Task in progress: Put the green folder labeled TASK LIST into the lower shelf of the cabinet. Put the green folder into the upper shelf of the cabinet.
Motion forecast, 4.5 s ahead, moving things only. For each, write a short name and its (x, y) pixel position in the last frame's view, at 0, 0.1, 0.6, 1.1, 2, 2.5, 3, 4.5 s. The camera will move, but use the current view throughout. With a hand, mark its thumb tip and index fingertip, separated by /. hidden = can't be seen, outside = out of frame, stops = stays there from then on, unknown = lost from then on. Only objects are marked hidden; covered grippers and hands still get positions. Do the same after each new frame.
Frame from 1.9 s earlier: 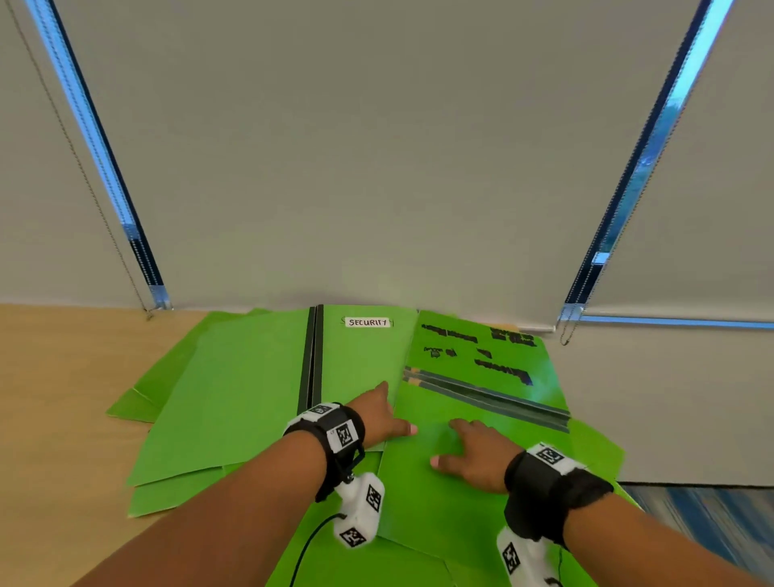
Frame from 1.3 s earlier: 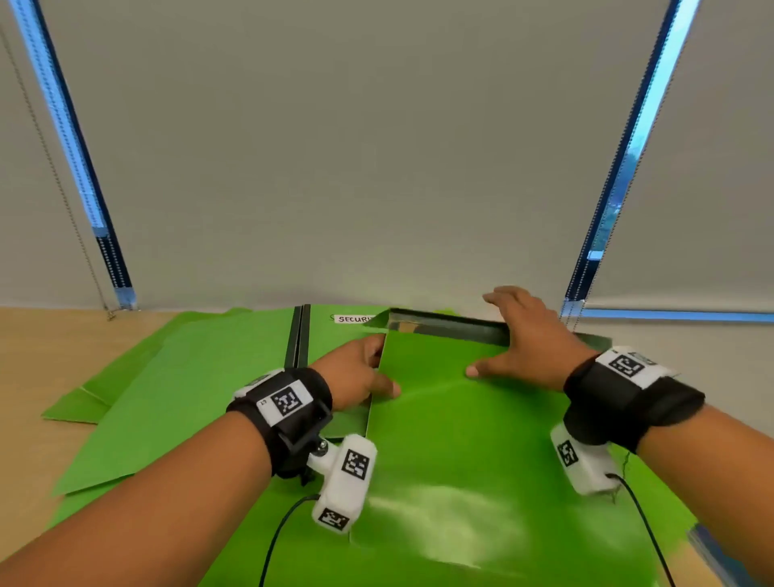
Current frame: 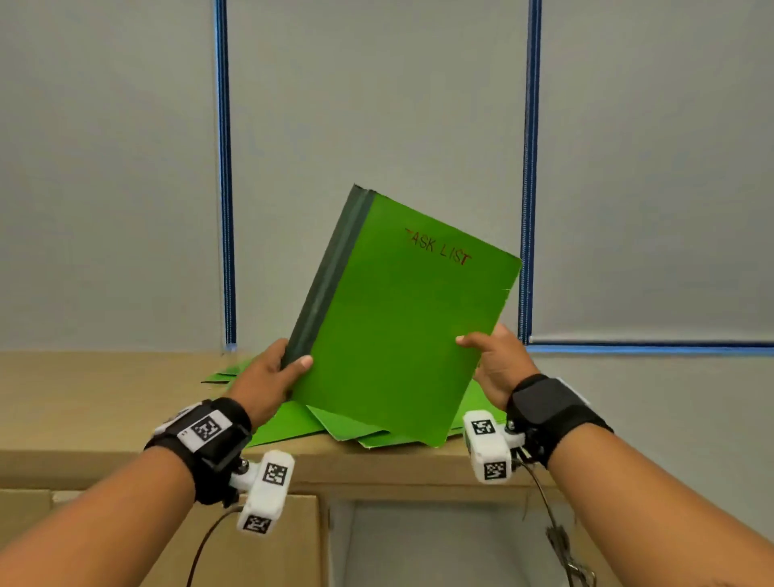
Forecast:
green folder labeled TASK LIST: (399, 315) (401, 341) (394, 512) outside (389, 582) (385, 544) stops
left hand: (311, 359)/(312, 354) (309, 393)/(312, 378) (329, 540)/(338, 516) outside outside outside/(379, 579) (384, 555)/(386, 533) (370, 352)/(387, 351)
right hand: (449, 339)/(461, 317) (466, 366)/(460, 335) (457, 500)/(451, 469) outside/(463, 578) outside outside/(404, 584) (384, 549)/(380, 513) (418, 340)/(410, 342)

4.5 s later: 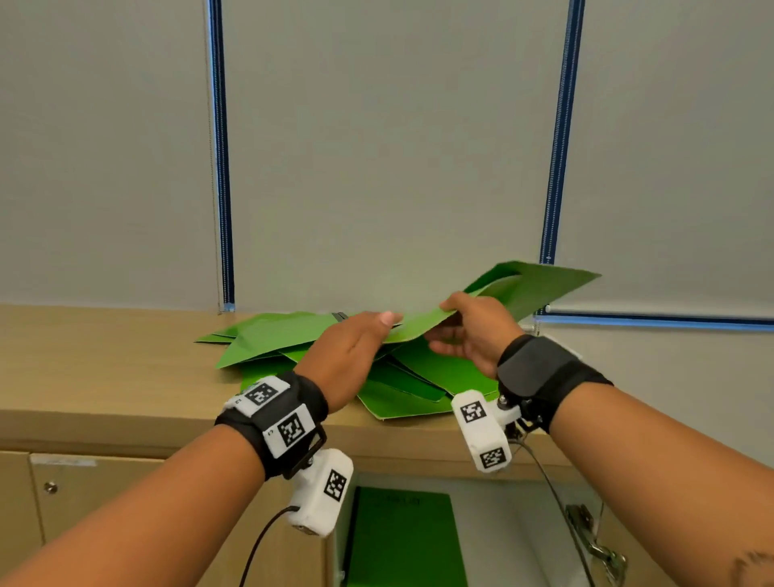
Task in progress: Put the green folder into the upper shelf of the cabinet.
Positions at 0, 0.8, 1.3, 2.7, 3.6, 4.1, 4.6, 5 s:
glossy green folder with grey spine: (508, 294) (481, 222) (442, 260) (417, 502) (415, 563) (402, 549) (401, 535) (406, 487)
left hand: (390, 315)/(408, 316) (369, 231)/(378, 261) (366, 253)/(374, 243) (325, 541)/(329, 533) outside outside/(394, 586) outside/(396, 558) (399, 532)/(401, 479)
right hand: (442, 305)/(432, 307) (570, 190)/(536, 184) (522, 287)/(503, 262) (490, 554)/(472, 513) outside/(464, 563) outside/(410, 586) outside/(411, 558) (395, 530)/(397, 504)

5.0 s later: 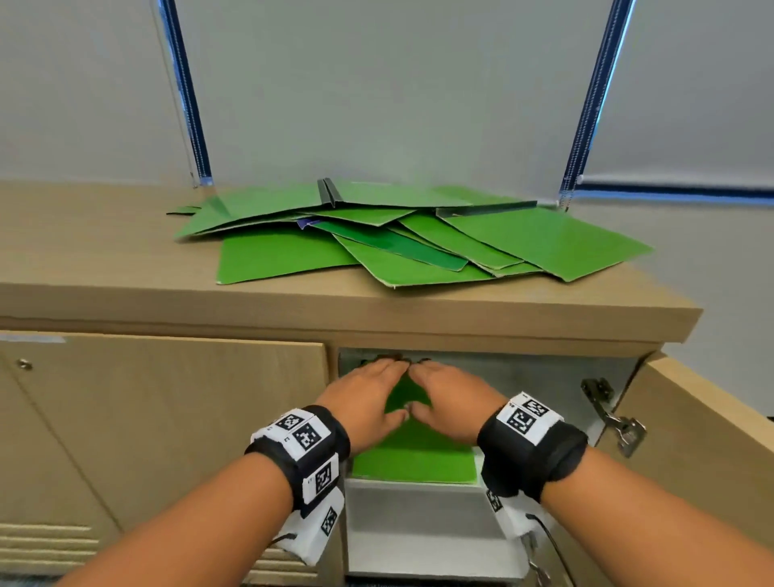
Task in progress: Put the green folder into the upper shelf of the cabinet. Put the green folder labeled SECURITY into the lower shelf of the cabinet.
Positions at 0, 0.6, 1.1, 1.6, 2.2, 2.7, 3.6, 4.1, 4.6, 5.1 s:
green folder labeled SECURITY: (393, 195) (393, 195) (393, 195) (382, 196) (371, 126) (383, 102) (435, 233) (411, 461) (402, 572) outside
left hand: (411, 407)/(412, 356) (373, 205)/(374, 220) (328, 216)/(344, 186) (311, 210)/(315, 206) (300, 67)/(328, 31) (262, 51)/outside (314, 276)/(333, 265) (309, 529)/(324, 506) outside outside
right hand: (406, 404)/(407, 380) (397, 256)/(404, 262) (431, 198)/(439, 204) (428, 221)/(439, 193) (392, 202)/(411, 155) (424, 111)/(455, 149) (533, 259)/(533, 229) (492, 519)/(473, 482) outside outside

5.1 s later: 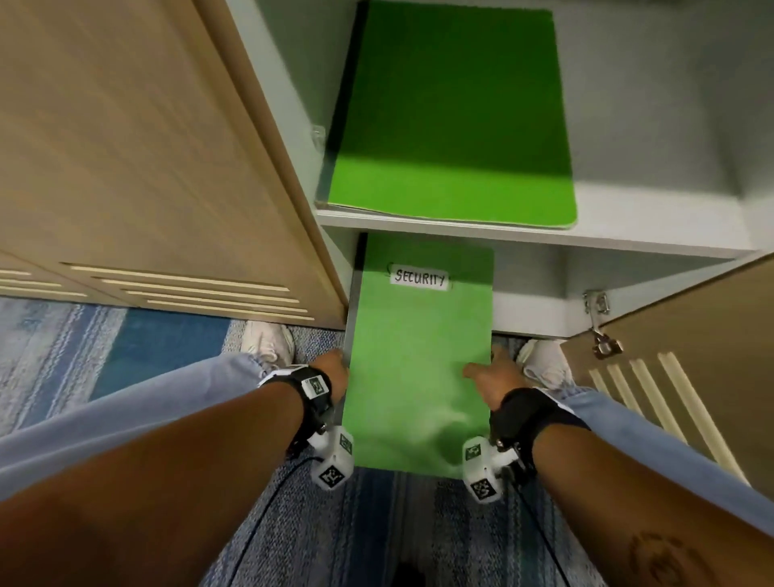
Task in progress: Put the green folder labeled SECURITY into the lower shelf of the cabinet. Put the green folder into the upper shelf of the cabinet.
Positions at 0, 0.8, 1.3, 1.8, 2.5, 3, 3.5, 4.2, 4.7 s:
green folder labeled SECURITY: (420, 357) (417, 314) (412, 283) (414, 273) (423, 277) stops
left hand: (344, 366)/(338, 360) (355, 330)/(348, 339) (378, 342)/(367, 346) (381, 318)/(397, 280) (407, 303)/(406, 266) (414, 182)/(412, 134) unknown
right hand: (466, 370)/(475, 359) (424, 418)/(400, 338) (429, 346)/(404, 286) (425, 325)/(405, 277) (416, 303)/(417, 274) (424, 202)/(397, 159) unknown

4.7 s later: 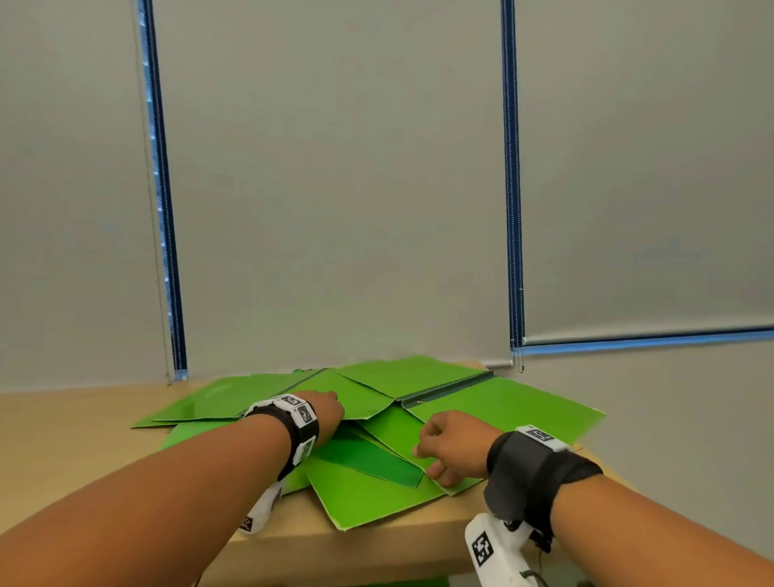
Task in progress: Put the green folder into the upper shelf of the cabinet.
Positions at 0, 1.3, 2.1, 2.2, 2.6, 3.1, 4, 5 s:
plain green folder with thin grey spine: (345, 393) (216, 322) (316, 450) (330, 518) outside outside outside outside
left hand: (321, 423)/(326, 416) (142, 301)/(108, 293) (215, 410)/(227, 401) (229, 464)/(239, 453) outside outside outside outside
right hand: (414, 450)/(419, 445) (301, 339)/(292, 304) (435, 457)/(423, 422) (449, 509)/(438, 469) outside outside outside outside

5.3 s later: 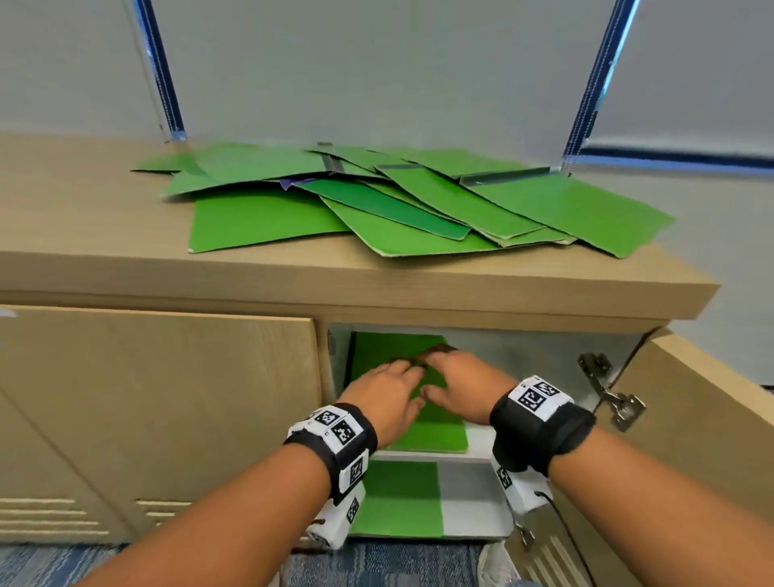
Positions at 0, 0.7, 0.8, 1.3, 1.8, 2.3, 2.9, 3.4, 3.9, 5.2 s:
plain green folder with wide dark spine: (457, 163) (457, 163) (457, 163) (457, 163) (457, 163) (520, 131) (458, 62) (453, 37) (432, 172) (438, 425)
left hand: (422, 395)/(424, 367) (449, 250)/(447, 207) (439, 253)/(429, 209) (415, 228)/(400, 205) (399, 201)/(380, 179) (390, 165)/(398, 71) outside (299, 58)/(306, 12) (287, 223)/(304, 181) (397, 524)/(408, 438)
right hand: (422, 388)/(415, 361) (483, 220)/(483, 211) (489, 208)/(498, 193) (459, 252)/(487, 239) (543, 221)/(522, 227) (585, 166)/(540, 118) (519, 125)/(460, 73) (569, 84)/(601, 71) (551, 229)/(545, 188) (496, 439)/(487, 418)

